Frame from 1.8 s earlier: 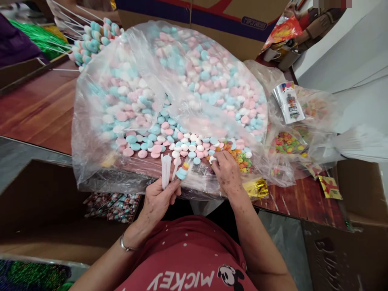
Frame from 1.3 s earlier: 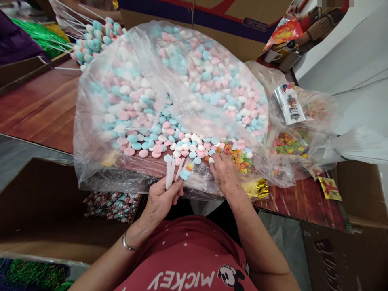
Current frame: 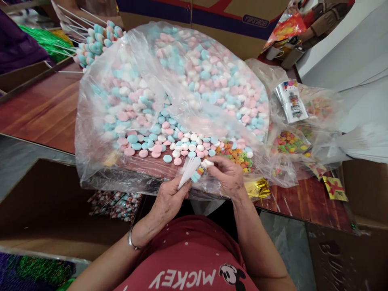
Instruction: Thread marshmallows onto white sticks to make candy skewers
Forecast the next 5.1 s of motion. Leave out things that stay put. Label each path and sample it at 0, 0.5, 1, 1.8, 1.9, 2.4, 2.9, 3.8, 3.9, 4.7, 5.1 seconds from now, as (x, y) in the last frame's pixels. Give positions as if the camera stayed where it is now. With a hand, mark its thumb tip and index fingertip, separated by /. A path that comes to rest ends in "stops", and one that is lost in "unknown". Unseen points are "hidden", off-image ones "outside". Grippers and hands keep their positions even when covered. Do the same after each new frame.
bundle of white sticks: (189, 172) (187, 174) (188, 174) (185, 173) (183, 172) (179, 173) (181, 173) (188, 176) (189, 176) (184, 174) (182, 171)
pair of white marshmallows: (207, 164) (210, 161) (205, 163) (196, 167) (196, 167) (196, 165) (197, 167) (202, 172) (202, 172) (198, 173) (196, 172)
right hand: (208, 167)/(206, 160) (214, 160)/(212, 154) (207, 166)/(204, 157) (195, 174)/(189, 161) (197, 174)/(190, 160) (220, 166)/(218, 167) (215, 167)/(212, 170) (213, 170)/(207, 163) (214, 170)/(206, 163) (207, 175)/(197, 170) (207, 174)/(198, 169)

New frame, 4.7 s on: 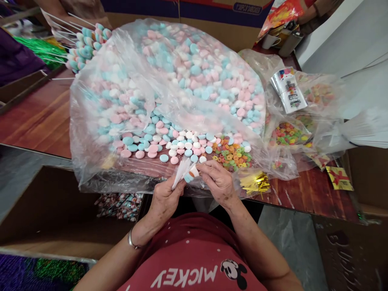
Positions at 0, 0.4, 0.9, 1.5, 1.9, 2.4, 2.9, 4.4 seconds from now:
bundle of white sticks: (181, 172) (179, 170) (162, 173) (156, 174) (156, 174) (156, 175) (169, 178) (178, 178)
blue and white marshmallow skewer: (189, 177) (188, 175) (181, 173) (175, 172) (175, 173) (176, 174) (182, 178) (187, 183)
pair of white marshmallows: (194, 171) (193, 169) (186, 164) (180, 163) (180, 163) (180, 164) (189, 170) (192, 174)
yellow-green candy ring: hidden hidden (190, 159) (184, 157) (184, 157) (184, 159) (194, 166) hidden
blue and white marshmallow pair: hidden hidden hidden (194, 159) (202, 161) (196, 164) (207, 160) (198, 167)
left hand: (184, 181)/(181, 194) (185, 180)/(184, 190) (175, 182)/(176, 190) (170, 180)/(170, 190) (169, 182)/(169, 193) (169, 182)/(169, 193) (175, 186)/(172, 199) (181, 191)/(181, 200)
right hand: (203, 172)/(192, 167) (202, 171)/(193, 166) (213, 150)/(209, 148) (198, 164)/(193, 165) (206, 163)/(200, 156) (197, 166)/(193, 164) (205, 161)/(209, 158) (203, 172)/(193, 162)

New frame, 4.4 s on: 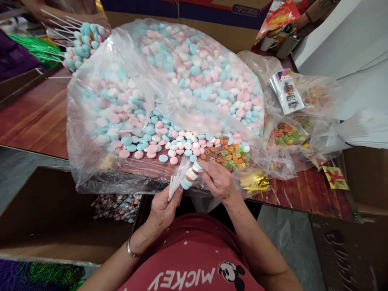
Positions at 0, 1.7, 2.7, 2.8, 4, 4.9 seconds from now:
bundle of white sticks: (178, 178) (185, 173) (200, 184) (201, 183) hidden (205, 187)
blue and white marshmallow skewer: (187, 183) (201, 174) (235, 187) (256, 185) (324, 194) (324, 194)
pair of white marshmallows: (192, 175) (207, 166) hidden hidden hidden hidden
blue and white marshmallow pair: (198, 167) (213, 158) (238, 168) (261, 167) (317, 176) (317, 176)
left hand: (181, 191)/(181, 200) (194, 183)/(192, 195) (219, 193)/(214, 197) (222, 194)/(217, 192) unknown
right hand: (203, 172)/(193, 162) (224, 156)/(215, 146) (237, 184)/(230, 174) (258, 184)/(249, 177) (217, 217)/(222, 185) (225, 185)/(224, 190)

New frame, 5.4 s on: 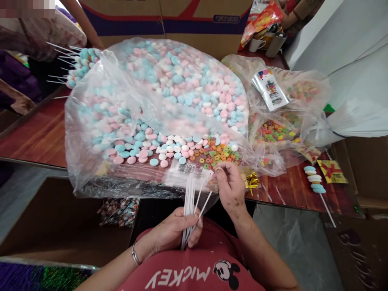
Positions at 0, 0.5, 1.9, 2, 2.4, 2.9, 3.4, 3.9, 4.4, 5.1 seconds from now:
bundle of white sticks: (189, 200) (143, 177) (155, 175) (156, 176) (166, 175) (174, 173) (172, 175) (174, 179) (162, 174) (161, 175)
white skewer stick with pink marshmallow base: (204, 207) (161, 172) (173, 175) (175, 175) (180, 176) (183, 175) (182, 175) (181, 179) (176, 174) (175, 175)
pair of pink marshmallows: hidden hidden (192, 161) (192, 163) (198, 157) (194, 161) (189, 162) (186, 168) (177, 173) (176, 174)
left hand: (199, 215)/(200, 225) (162, 181)/(165, 188) (170, 182)/(172, 185) (171, 183)/(173, 185) (172, 185)/(173, 195) (176, 182)/(175, 194) (175, 183)/(175, 193) (176, 187)/(179, 193) (172, 181)/(175, 186) (172, 181)/(173, 188)
right hand: (217, 170)/(214, 169) (188, 158)/(184, 156) (194, 162)/(193, 165) (194, 162)/(192, 164) (196, 158)/(199, 158) (193, 159)/(198, 158) (189, 165)/(187, 161) (189, 172)/(183, 168) (198, 163)/(192, 159) (202, 160)/(199, 160)

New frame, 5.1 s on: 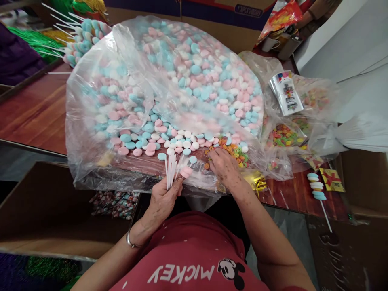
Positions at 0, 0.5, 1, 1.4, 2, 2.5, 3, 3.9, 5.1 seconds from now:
bundle of white sticks: (170, 171) (169, 172) (179, 174) (186, 174) (184, 174) (163, 178) (155, 175) (154, 174) (176, 171)
white skewer stick with pink marshmallow base: (185, 173) (184, 174) (190, 176) (194, 176) (193, 176) (180, 176) (174, 172) (172, 172) (183, 173)
pair of pink marshmallows: (186, 172) (184, 173) (190, 176) (195, 176) (193, 176) (180, 176) (174, 172) (172, 172) (183, 173)
orange candy ring: hidden hidden (210, 164) (209, 161) (196, 168) (185, 169) (178, 164) (176, 164) (189, 167)
left hand: (182, 179)/(181, 186) (181, 180)/(180, 189) (184, 183)/(181, 195) (187, 182)/(184, 194) (187, 182)/(185, 195) (178, 182)/(175, 194) (172, 179)/(173, 181) (168, 179)/(171, 181) (177, 180)/(177, 192)
right hand: (211, 160)/(208, 159) (207, 164)/(205, 165) (209, 163)/(208, 164) (209, 161)/(211, 160) (201, 175)/(192, 167) (201, 147)/(196, 143) (197, 155)/(190, 151) (192, 156)/(188, 156) (196, 156)/(197, 153)

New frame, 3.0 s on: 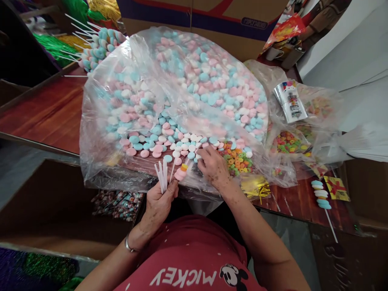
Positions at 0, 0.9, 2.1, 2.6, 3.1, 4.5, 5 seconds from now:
bundle of white sticks: (162, 177) (160, 176) (182, 174) (182, 177) (182, 178) (183, 178) (190, 179)
white skewer stick with pink marshmallow base: (180, 175) (178, 174) (189, 176) (191, 176) (191, 177) (194, 182) (198, 183)
pair of pink marshmallows: (180, 175) (178, 174) (189, 176) (191, 176) (190, 178) (193, 183) (197, 184)
orange candy ring: (184, 167) (182, 167) (195, 170) (195, 170) (193, 174) (197, 178) (201, 179)
blue and white marshmallow pair: (198, 157) (196, 160) (203, 160) (200, 163) (194, 168) (200, 173) (205, 174)
left hand: (179, 181)/(179, 184) (174, 181)/(177, 184) (183, 182)/(183, 194) (186, 184)/(190, 185) (187, 184)/(189, 187) (190, 187)/(185, 201) (192, 188)/(187, 202)
right hand: (203, 159)/(196, 155) (198, 160)/(194, 160) (203, 160)/(204, 157) (201, 166)/(196, 159) (198, 175)/(189, 164) (222, 170)/(217, 173) (217, 167)/(217, 165)

